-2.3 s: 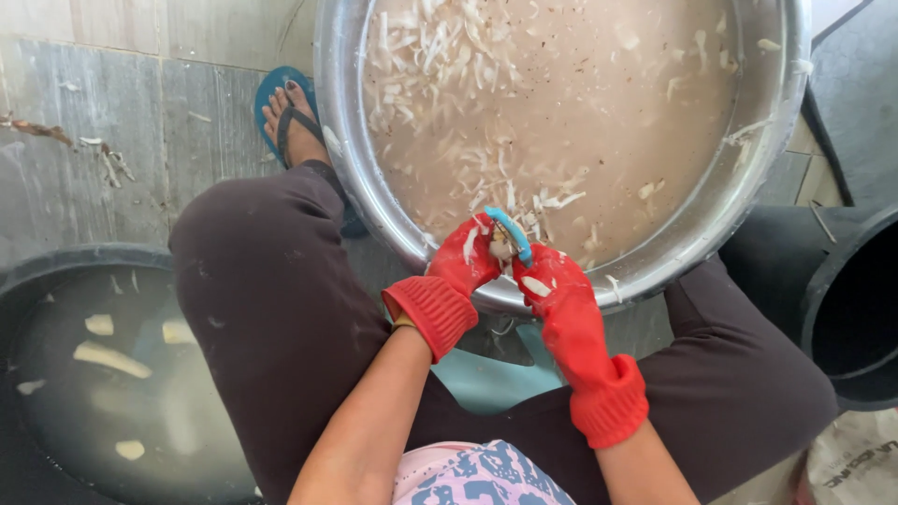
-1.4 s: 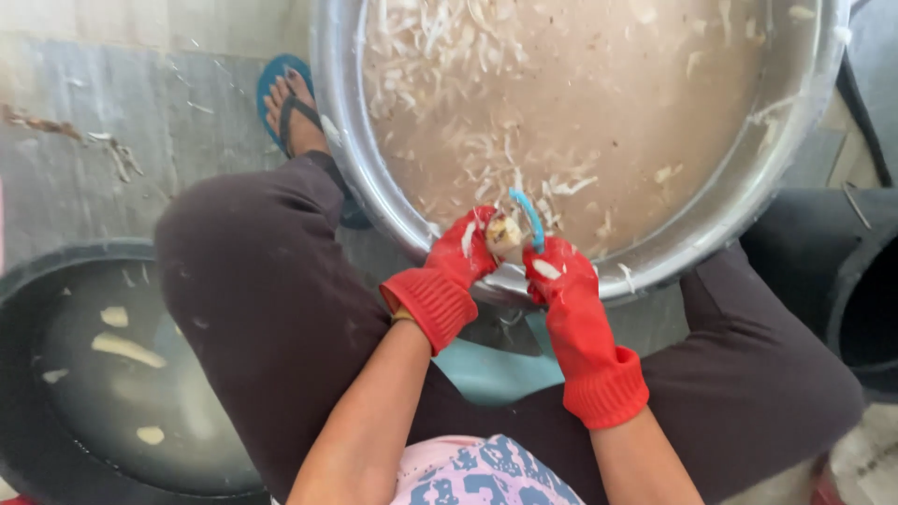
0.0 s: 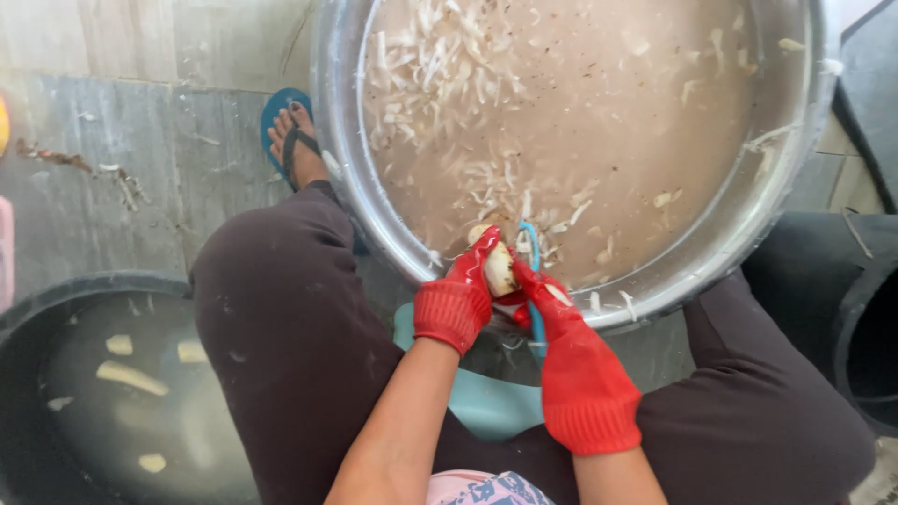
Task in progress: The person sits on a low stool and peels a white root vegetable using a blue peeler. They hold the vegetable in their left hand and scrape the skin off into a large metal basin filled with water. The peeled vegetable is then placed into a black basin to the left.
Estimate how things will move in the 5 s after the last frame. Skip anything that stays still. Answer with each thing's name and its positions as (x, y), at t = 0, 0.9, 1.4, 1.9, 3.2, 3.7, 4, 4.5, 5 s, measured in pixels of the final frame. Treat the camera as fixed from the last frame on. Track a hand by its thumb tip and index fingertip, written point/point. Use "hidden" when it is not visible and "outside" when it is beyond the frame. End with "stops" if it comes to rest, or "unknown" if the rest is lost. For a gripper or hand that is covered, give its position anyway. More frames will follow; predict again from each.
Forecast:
white root vegetable: (495, 264) (510, 276) (499, 278) (498, 259) (493, 254) (488, 250) (487, 245) (492, 247) (502, 256)
blue peeler: (533, 269) (547, 259) (523, 261) (504, 277) (507, 267) (527, 283) (514, 295) (513, 296) (529, 302)
left hand: (486, 289)/(487, 237) (505, 275)/(502, 241) (477, 230)/(483, 267) (483, 285)/(482, 238) (469, 267)/(491, 250) (487, 270)/(476, 220) (487, 253)/(480, 219) (487, 281)/(478, 224) (489, 308)/(497, 255)
right hand: (514, 260)/(529, 273) (525, 279)/(526, 306) (521, 287)/(520, 309) (511, 313)/(515, 324) (479, 299)/(498, 295) (515, 302)/(513, 327) (505, 323)/(509, 351) (507, 327)/(518, 352) (527, 322)/(532, 363)

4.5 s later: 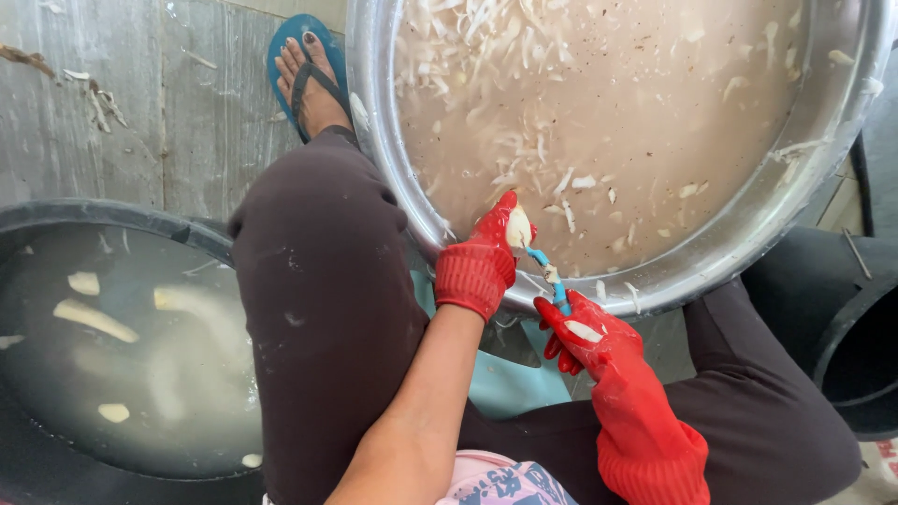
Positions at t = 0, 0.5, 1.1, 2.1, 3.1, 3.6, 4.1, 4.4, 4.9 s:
white root vegetable: (516, 224) (521, 234) (516, 234) (512, 229) (508, 231) (519, 248) (525, 247) (531, 245) (552, 254)
blue peeler: (553, 279) (553, 285) (546, 280) (545, 272) (534, 233) (581, 227) (574, 240) (576, 230) (585, 246)
left hand: (507, 259)/(504, 199) (501, 286)/(515, 233) (537, 294)/(507, 224) (536, 263)/(510, 216) (507, 234)/(492, 236) (511, 265)/(516, 259) (542, 209)/(542, 243) (512, 259)/(493, 235) (534, 230)/(525, 258)
right hand: (544, 310)/(551, 337) (550, 306)/(548, 346) (510, 273)/(524, 292) (549, 286)/(546, 334) (532, 255)/(528, 262) (571, 270)/(571, 268) (569, 275)/(574, 286) (574, 252)/(569, 260) (589, 283)/(581, 277)

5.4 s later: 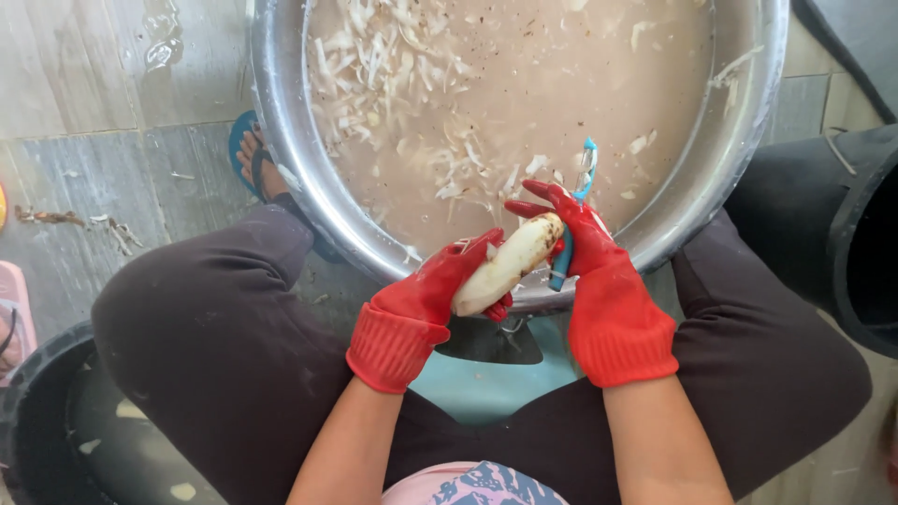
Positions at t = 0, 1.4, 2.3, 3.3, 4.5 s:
white root vegetable: (511, 262) (484, 220) (482, 217) (480, 235) (492, 224)
blue peeler: (577, 206) (508, 216) (497, 213) (500, 221) (522, 201)
left hand: (493, 231)/(511, 270) (470, 257)/(481, 238) (484, 248)/(471, 227) (470, 260)/(463, 236) (489, 248)/(472, 227)
right hand: (543, 186)/(522, 184) (520, 253)/(512, 240) (504, 244)/(502, 251) (505, 259)/(511, 271) (509, 250)/(504, 244)

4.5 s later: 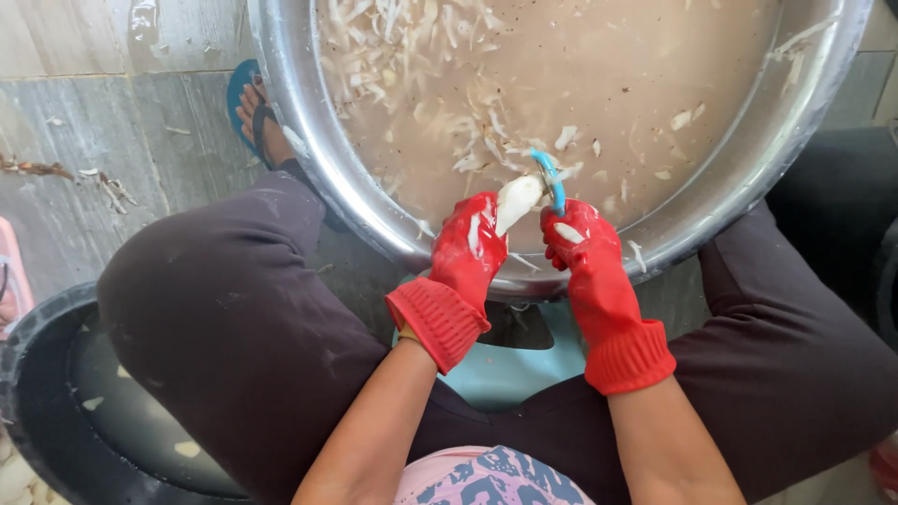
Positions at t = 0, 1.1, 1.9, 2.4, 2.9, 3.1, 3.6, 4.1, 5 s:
white root vegetable: (511, 203) (506, 219) (500, 225) (496, 218) (503, 233) (502, 232) (491, 265) (490, 281) (487, 267)
blue peeler: (554, 187) (532, 199) (535, 195) (564, 173) (541, 201) (539, 202) (548, 241) (533, 253) (525, 253)
left hand: (506, 229)/(489, 205) (539, 228)/(520, 204) (532, 232)/(503, 200) (520, 236)/(508, 202) (532, 249)/(537, 230) (533, 258)/(530, 231) (528, 309)/(514, 253) (499, 332)/(483, 262) (442, 303)/(412, 262)
right hand: (537, 240)/(530, 232) (517, 223)/(528, 210) (536, 229)/(528, 233) (547, 208)/(543, 225) (537, 246)/(533, 236) (535, 243)/(528, 231) (533, 270)/(526, 269) (525, 293)/(520, 287) (499, 299)/(504, 270)

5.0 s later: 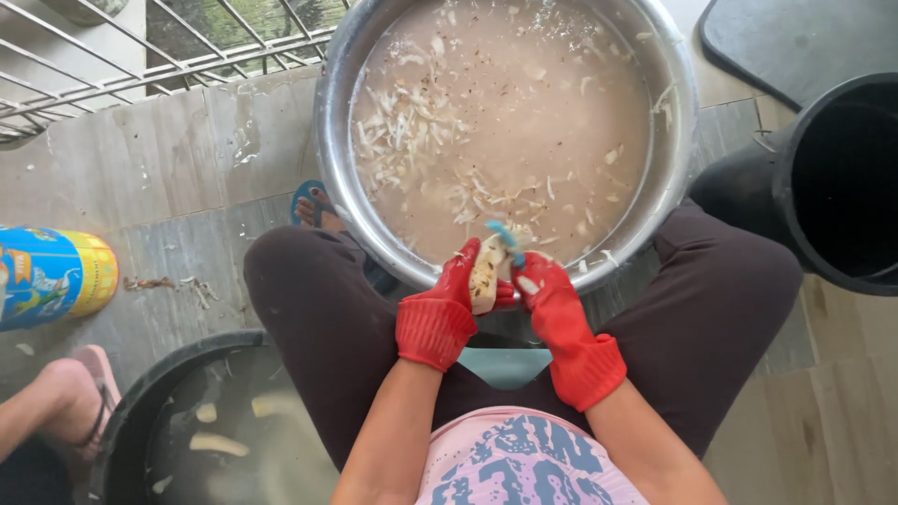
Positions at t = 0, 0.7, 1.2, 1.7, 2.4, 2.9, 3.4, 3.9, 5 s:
blue peeler: (511, 245) (493, 258) (528, 231) (500, 246) (528, 220) (506, 230) (513, 225) (502, 235) (508, 241)
left hand: (458, 300)/(431, 276) (471, 272)/(456, 256) (524, 270)/(514, 257) (520, 262)/(524, 256) (477, 256)/(501, 254) (508, 284)/(515, 293) (493, 230)/(502, 251) (486, 236)/(503, 253) (476, 238)/(500, 256)
right hand: (499, 283)/(500, 265) (499, 290)/(493, 268) (524, 255)/(518, 276) (516, 266)/(510, 269) (519, 243)/(514, 252) (508, 250)/(497, 258) (510, 246)/(508, 244) (489, 255)/(495, 243) (500, 260)/(505, 250)

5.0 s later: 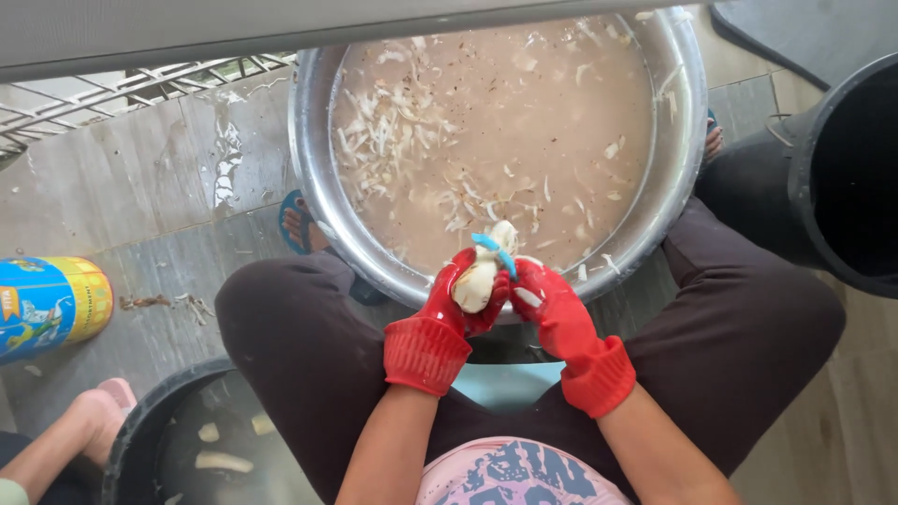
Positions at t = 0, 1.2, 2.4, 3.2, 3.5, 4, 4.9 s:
white root vegetable: (485, 268) (496, 254) (480, 272) (490, 258) (493, 264) (489, 258) (519, 246)
blue peeler: (502, 257) (525, 229) (509, 258) (513, 242) (498, 272) (512, 240) (507, 208)
left hand: (469, 252)/(496, 269) (502, 283)/(488, 297) (484, 305)/(472, 319) (508, 293)/(500, 288) (501, 310)/(488, 304) (502, 293)/(487, 284) (504, 265)/(496, 274)
right hand: (494, 279)/(500, 265) (538, 254)/(529, 241) (523, 290)/(519, 282) (523, 265)/(521, 254) (505, 286)/(512, 281) (521, 261)/(520, 263) (514, 248)/(513, 259)

